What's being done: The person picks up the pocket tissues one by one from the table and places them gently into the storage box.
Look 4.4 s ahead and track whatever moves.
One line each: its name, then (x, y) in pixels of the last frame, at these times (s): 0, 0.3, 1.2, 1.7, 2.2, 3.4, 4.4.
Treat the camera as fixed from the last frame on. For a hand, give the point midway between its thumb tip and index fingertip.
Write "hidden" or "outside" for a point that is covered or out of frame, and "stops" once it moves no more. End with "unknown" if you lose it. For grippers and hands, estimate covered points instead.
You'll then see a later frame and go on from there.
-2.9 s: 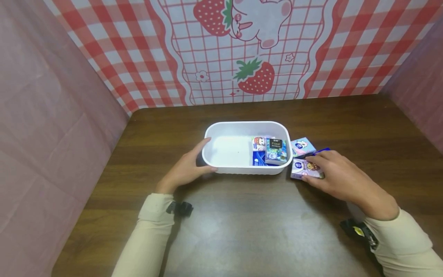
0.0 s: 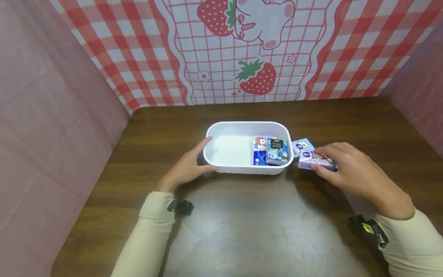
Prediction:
lilac cartoon tissue pack: (316, 161) (316, 159) (310, 155) (309, 154) (306, 152) (282, 149) (270, 147)
right hand: (316, 162) (317, 161) (310, 156) (310, 155) (308, 153) (282, 149) (271, 146)

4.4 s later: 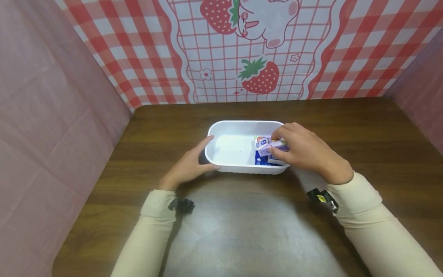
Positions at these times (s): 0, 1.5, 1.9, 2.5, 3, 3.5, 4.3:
lilac cartoon tissue pack: (272, 147) (266, 145) (262, 144) (249, 146) (245, 149) (242, 154) (241, 156)
right hand: (274, 146) (268, 147) (264, 147) (252, 148) (248, 150) (245, 154) (245, 157)

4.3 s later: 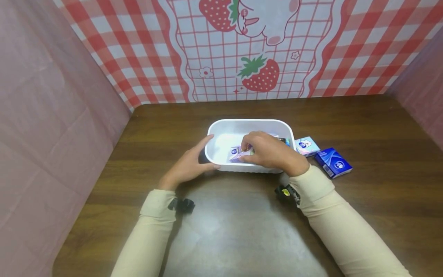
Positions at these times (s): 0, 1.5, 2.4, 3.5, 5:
right hand: (245, 156) (270, 144) (296, 140) (301, 146) (302, 147)

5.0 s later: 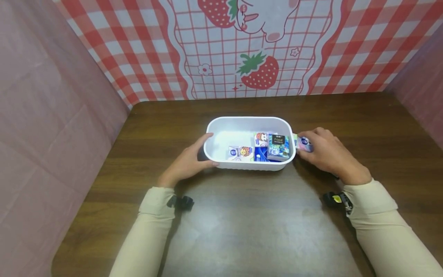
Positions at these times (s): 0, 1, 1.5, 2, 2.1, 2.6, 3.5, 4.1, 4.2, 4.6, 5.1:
light blue and pink tissue pack: (305, 143) (307, 135) (308, 133) (308, 131) (306, 130) (297, 130) (281, 131) (266, 138) (265, 139) (258, 141) (252, 146)
right hand: (301, 144) (307, 135) (308, 133) (308, 130) (306, 130) (296, 130) (280, 132) (265, 138) (264, 139) (257, 142) (250, 147)

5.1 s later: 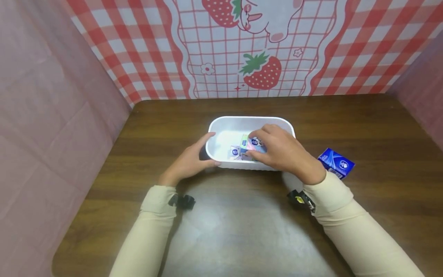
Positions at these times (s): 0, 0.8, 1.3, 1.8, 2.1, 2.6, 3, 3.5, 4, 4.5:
right hand: (252, 147) (252, 150) (254, 150) (259, 149) (266, 146) (279, 145) (291, 145) (307, 147) (322, 156) (325, 159)

